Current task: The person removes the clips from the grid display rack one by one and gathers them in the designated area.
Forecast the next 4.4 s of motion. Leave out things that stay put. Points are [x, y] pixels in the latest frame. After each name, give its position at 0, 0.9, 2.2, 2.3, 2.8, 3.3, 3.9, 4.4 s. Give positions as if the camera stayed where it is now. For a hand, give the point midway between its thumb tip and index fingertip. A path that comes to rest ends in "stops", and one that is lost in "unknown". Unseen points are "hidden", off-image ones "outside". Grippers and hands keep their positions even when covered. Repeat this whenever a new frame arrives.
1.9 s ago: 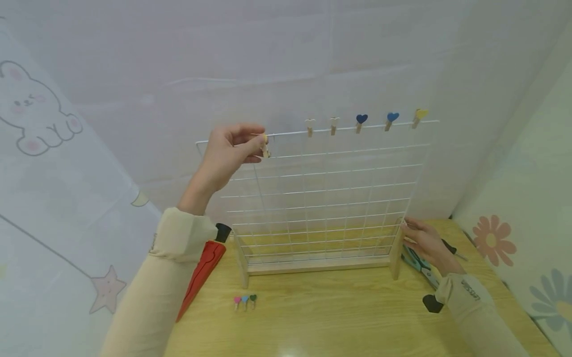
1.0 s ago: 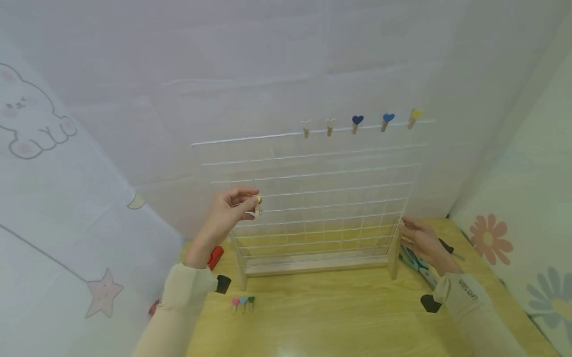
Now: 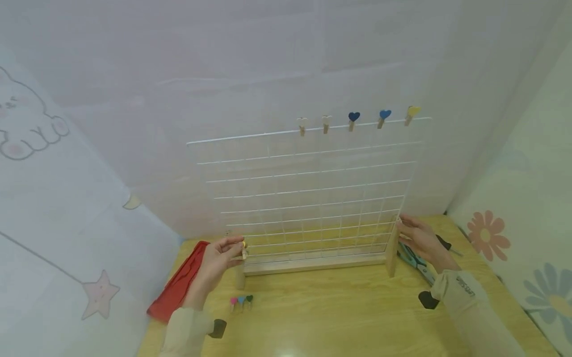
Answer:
yellow heart wooden clip: [245, 248] [229, 288] [224, 304] stops
left hand: [237, 242] [220, 281] [216, 300] [216, 301] [215, 302] [212, 293] [229, 262] [240, 227]

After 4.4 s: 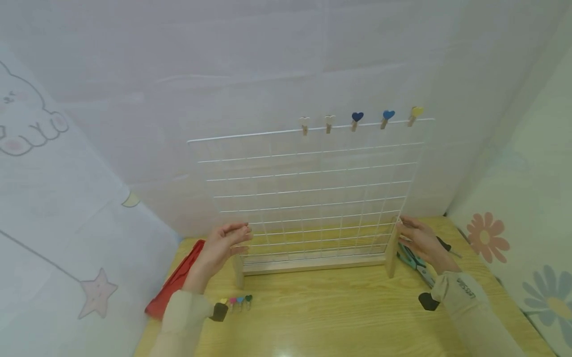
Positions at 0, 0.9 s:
left hand: [240, 227] [280, 132]

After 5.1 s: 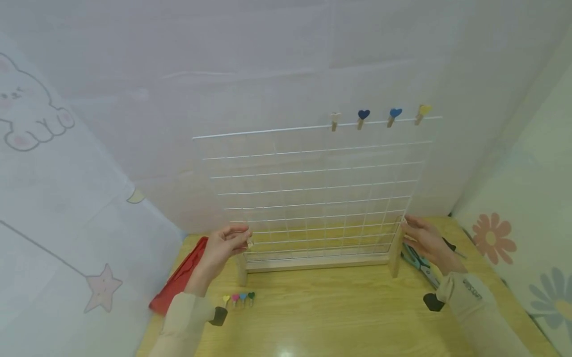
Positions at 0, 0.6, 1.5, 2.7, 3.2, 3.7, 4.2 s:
white heart wooden clip: [249, 239] [219, 280] [218, 302] stops
left hand: [241, 232] [211, 272] [208, 298] [203, 295] [207, 271] [235, 227] [257, 187]

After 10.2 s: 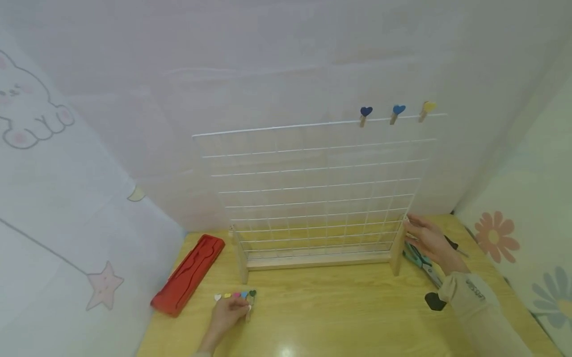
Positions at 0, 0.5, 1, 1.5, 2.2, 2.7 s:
left hand: [242, 307] [241, 309] [232, 302] [248, 268] [293, 206] [322, 170]

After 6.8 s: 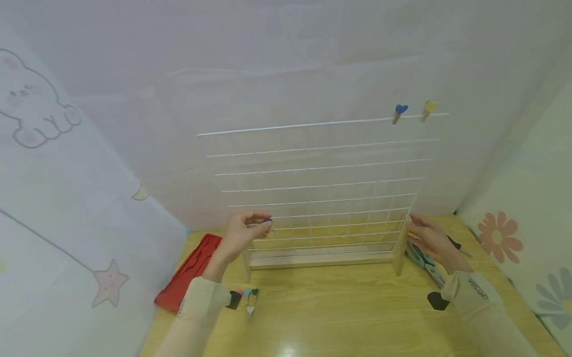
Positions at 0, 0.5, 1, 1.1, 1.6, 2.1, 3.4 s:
navy heart wooden clip: [268, 222] [250, 269] [237, 299] [237, 302] [239, 314] [240, 316] hidden
left hand: [264, 221] [247, 266] [232, 297] [231, 301] [232, 309] [232, 311] [290, 231]

